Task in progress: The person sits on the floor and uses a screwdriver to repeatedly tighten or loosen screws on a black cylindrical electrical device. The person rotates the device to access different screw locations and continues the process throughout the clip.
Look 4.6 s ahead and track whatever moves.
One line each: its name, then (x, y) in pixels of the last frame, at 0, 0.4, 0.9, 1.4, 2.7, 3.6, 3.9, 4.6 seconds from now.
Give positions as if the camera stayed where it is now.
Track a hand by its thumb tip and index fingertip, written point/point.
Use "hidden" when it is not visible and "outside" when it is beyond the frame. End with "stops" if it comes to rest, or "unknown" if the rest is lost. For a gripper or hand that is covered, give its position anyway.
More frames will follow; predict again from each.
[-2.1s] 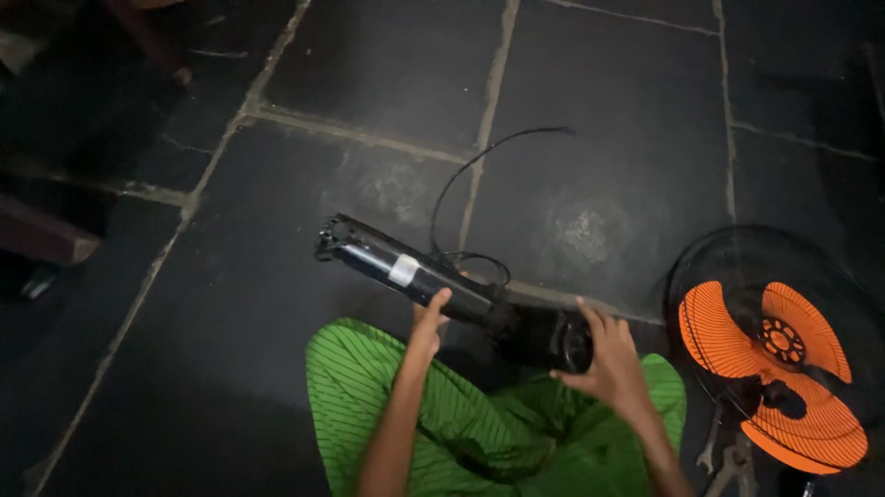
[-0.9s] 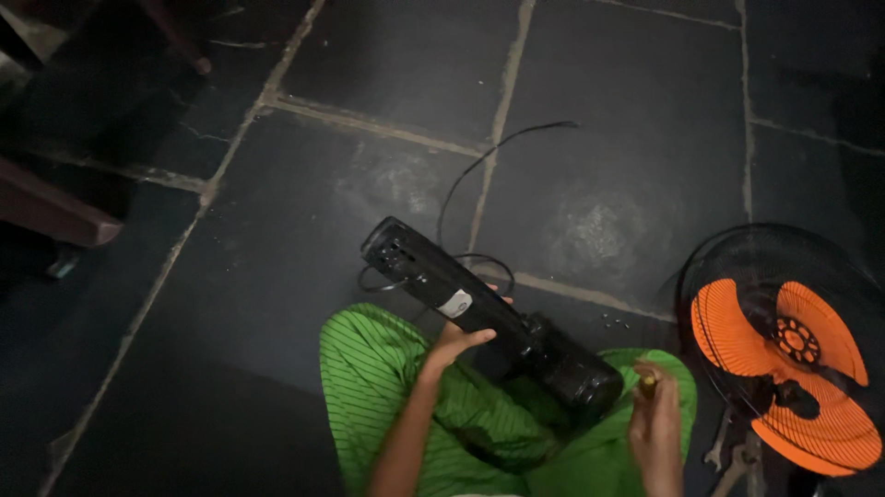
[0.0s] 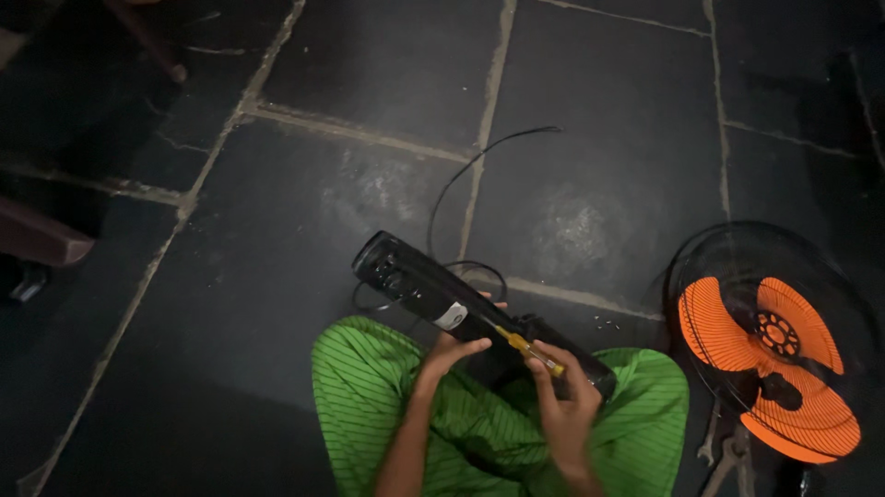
black fan body with motor and cord: (474, 319) (476, 319) (472, 319) (473, 322) (474, 325) (487, 323) (493, 310) (497, 321)
yellow-handled screwdriver: (526, 348) (525, 345) (505, 341) (497, 342) (560, 367) (616, 370) (610, 368) (568, 384)
left hand: (490, 345)/(488, 296) (487, 352)/(490, 300) (485, 352)/(489, 300) (486, 353)/(490, 303) (485, 350)/(488, 300) (496, 328)/(494, 315) (485, 296)/(489, 294) (486, 286)/(498, 300)
right hand: (534, 362)/(541, 344) (530, 352)/(539, 341) (508, 351)/(519, 340) (494, 354)/(503, 337) (562, 378)/(570, 363) (625, 382)/(623, 372) (617, 381)/(617, 367) (575, 407)/(580, 390)

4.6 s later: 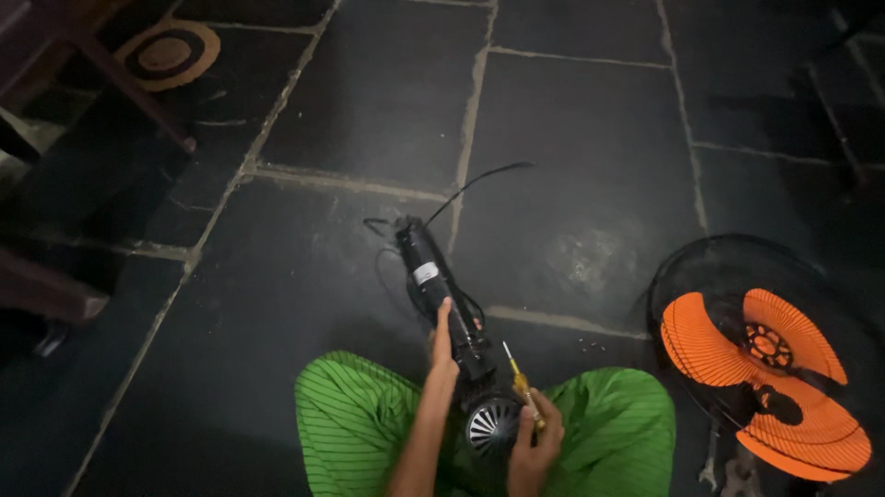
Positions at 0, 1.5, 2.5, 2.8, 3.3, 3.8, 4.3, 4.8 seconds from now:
black fan body with motor and cord: (458, 331) (494, 322) (498, 333) (513, 344) (540, 372) (559, 393) (502, 354) (463, 327)
yellow-handled screwdriver: (523, 387) (549, 403) (550, 408) (565, 414) (574, 426) (586, 449) (597, 438) (570, 417)
left hand: (448, 300)/(463, 313) (488, 327)/(482, 311) (494, 328)/(499, 319) (489, 338)/(502, 324) (518, 349)/(555, 363) (547, 362)/(598, 402) (476, 342)/(519, 356) (437, 320)/(479, 328)
right hand: (529, 407)/(535, 391) (565, 414)/(566, 410) (568, 422)/(563, 409) (581, 434)/(575, 420) (631, 446)/(602, 428) (645, 473)/(617, 453) (654, 465)/(626, 446) (612, 437)/(594, 424)

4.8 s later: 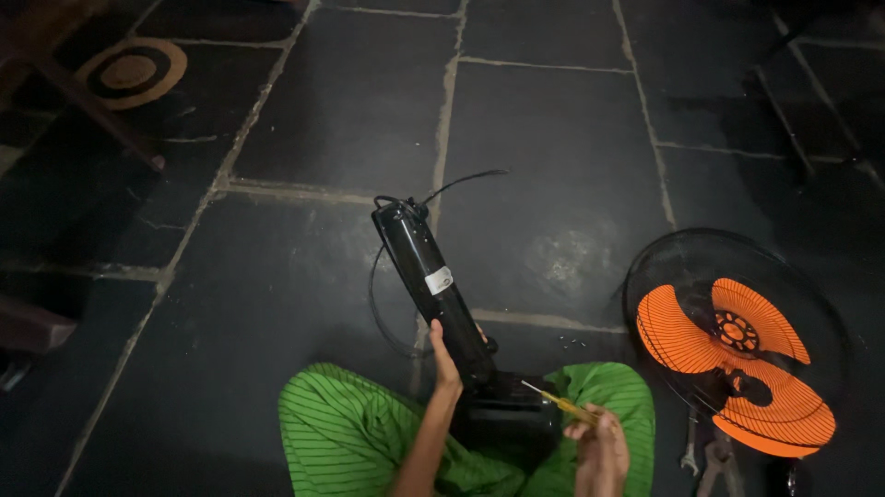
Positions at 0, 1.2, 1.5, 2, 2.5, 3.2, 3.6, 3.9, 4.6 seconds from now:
black fan body with motor and cord: (456, 327) (434, 318) stops
yellow-handled screwdriver: (564, 405) (512, 382) (499, 370) (478, 374) (482, 373) (473, 369) (466, 365) (465, 361) (461, 358)
left hand: (431, 322)/(472, 326) (420, 321)/(458, 324) (420, 319)/(458, 322) (410, 315)/(447, 307) stops
right hand: (605, 420)/(587, 409) (524, 375)/(526, 366) (508, 380)/(517, 367) (478, 384)/(487, 368) (485, 384)/(498, 368) (468, 383)/(483, 366) (461, 378)/(473, 361) (461, 374)/(472, 358) (464, 375)/(465, 359)

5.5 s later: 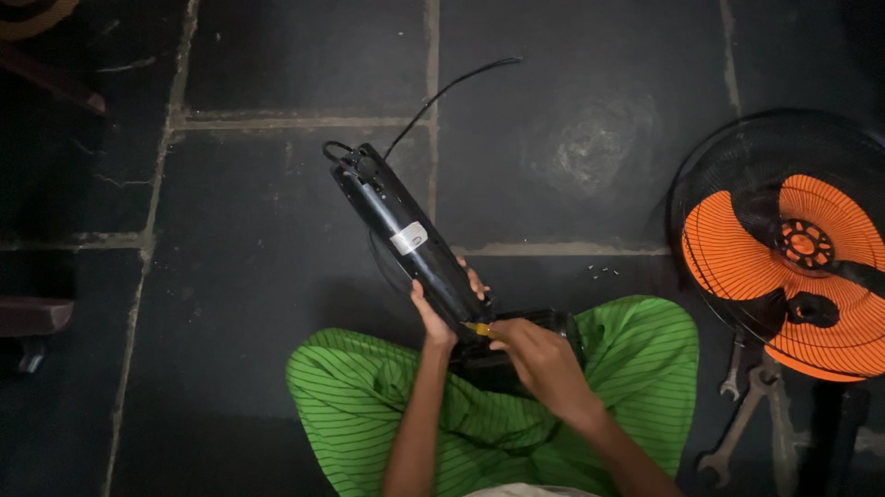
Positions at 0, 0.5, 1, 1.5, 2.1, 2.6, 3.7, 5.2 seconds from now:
right hand: (499, 346)/(494, 328) (505, 353)/(485, 330) (483, 347)/(480, 333) (478, 345)/(497, 342) (494, 350)/(490, 331) (497, 355)/(486, 332) (491, 348)/(485, 328) (497, 346)/(481, 333)

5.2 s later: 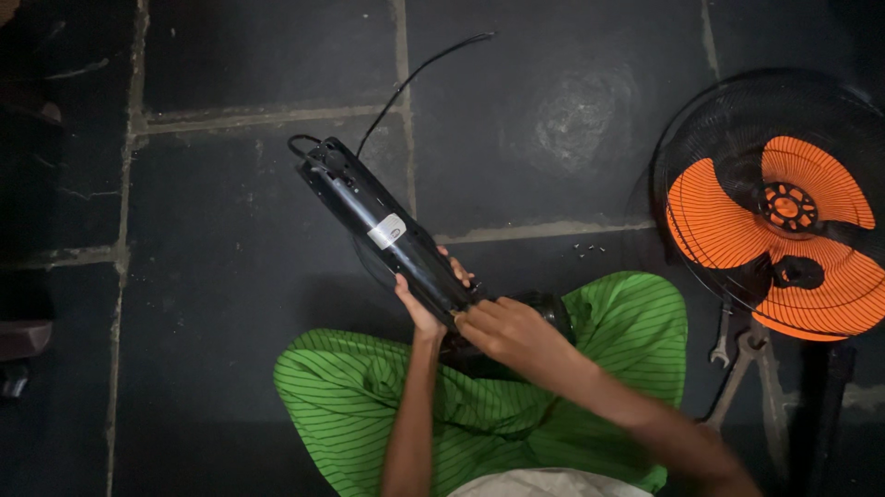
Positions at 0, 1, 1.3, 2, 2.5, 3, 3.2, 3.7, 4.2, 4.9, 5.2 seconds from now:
yellow-handled screwdriver: (462, 319) (491, 355) (480, 366) (470, 344) (459, 334) (459, 334) (458, 332) (460, 333) (456, 337) (463, 333) (459, 329)
right hand: (483, 333)/(466, 321) (490, 370)/(495, 353) (487, 389)/(485, 365) (476, 360)/(470, 335) (478, 357)/(463, 328) (482, 363)/(461, 328) (481, 362)/(460, 330) (480, 355)/(462, 330) (455, 357)/(457, 351) (468, 353)/(470, 336) (481, 352)/(461, 326)

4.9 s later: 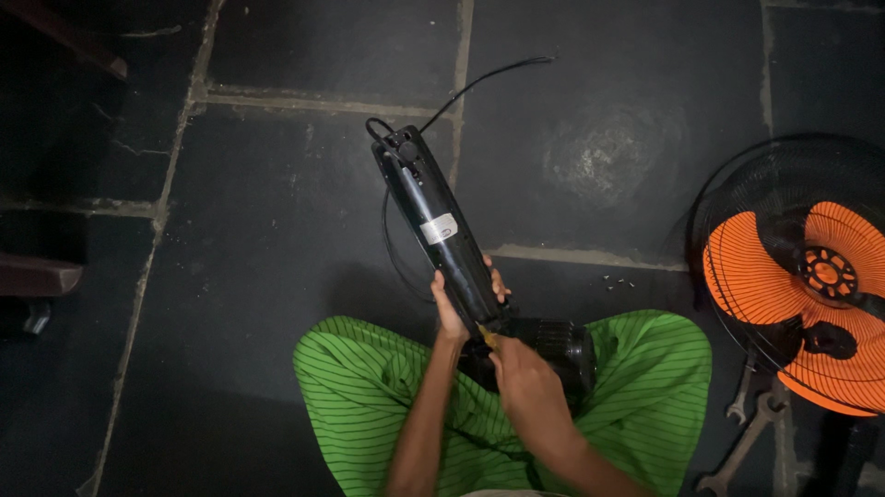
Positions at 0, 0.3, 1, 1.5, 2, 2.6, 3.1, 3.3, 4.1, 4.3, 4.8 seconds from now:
yellow-handled screwdriver: (491, 340) (491, 335) (494, 341) (492, 337) (492, 335) (487, 330) (490, 332) (495, 342) (506, 352) (504, 350) (503, 346)
right hand: (493, 360)/(498, 343) (508, 361)/(493, 332) (494, 354)/(503, 343) (489, 349)/(501, 347) (493, 348)/(500, 336) (512, 362)/(497, 343) (486, 361)/(501, 317) (491, 360)/(505, 348) (496, 360)/(504, 339) (494, 358)/(501, 336) (493, 352)/(504, 335)

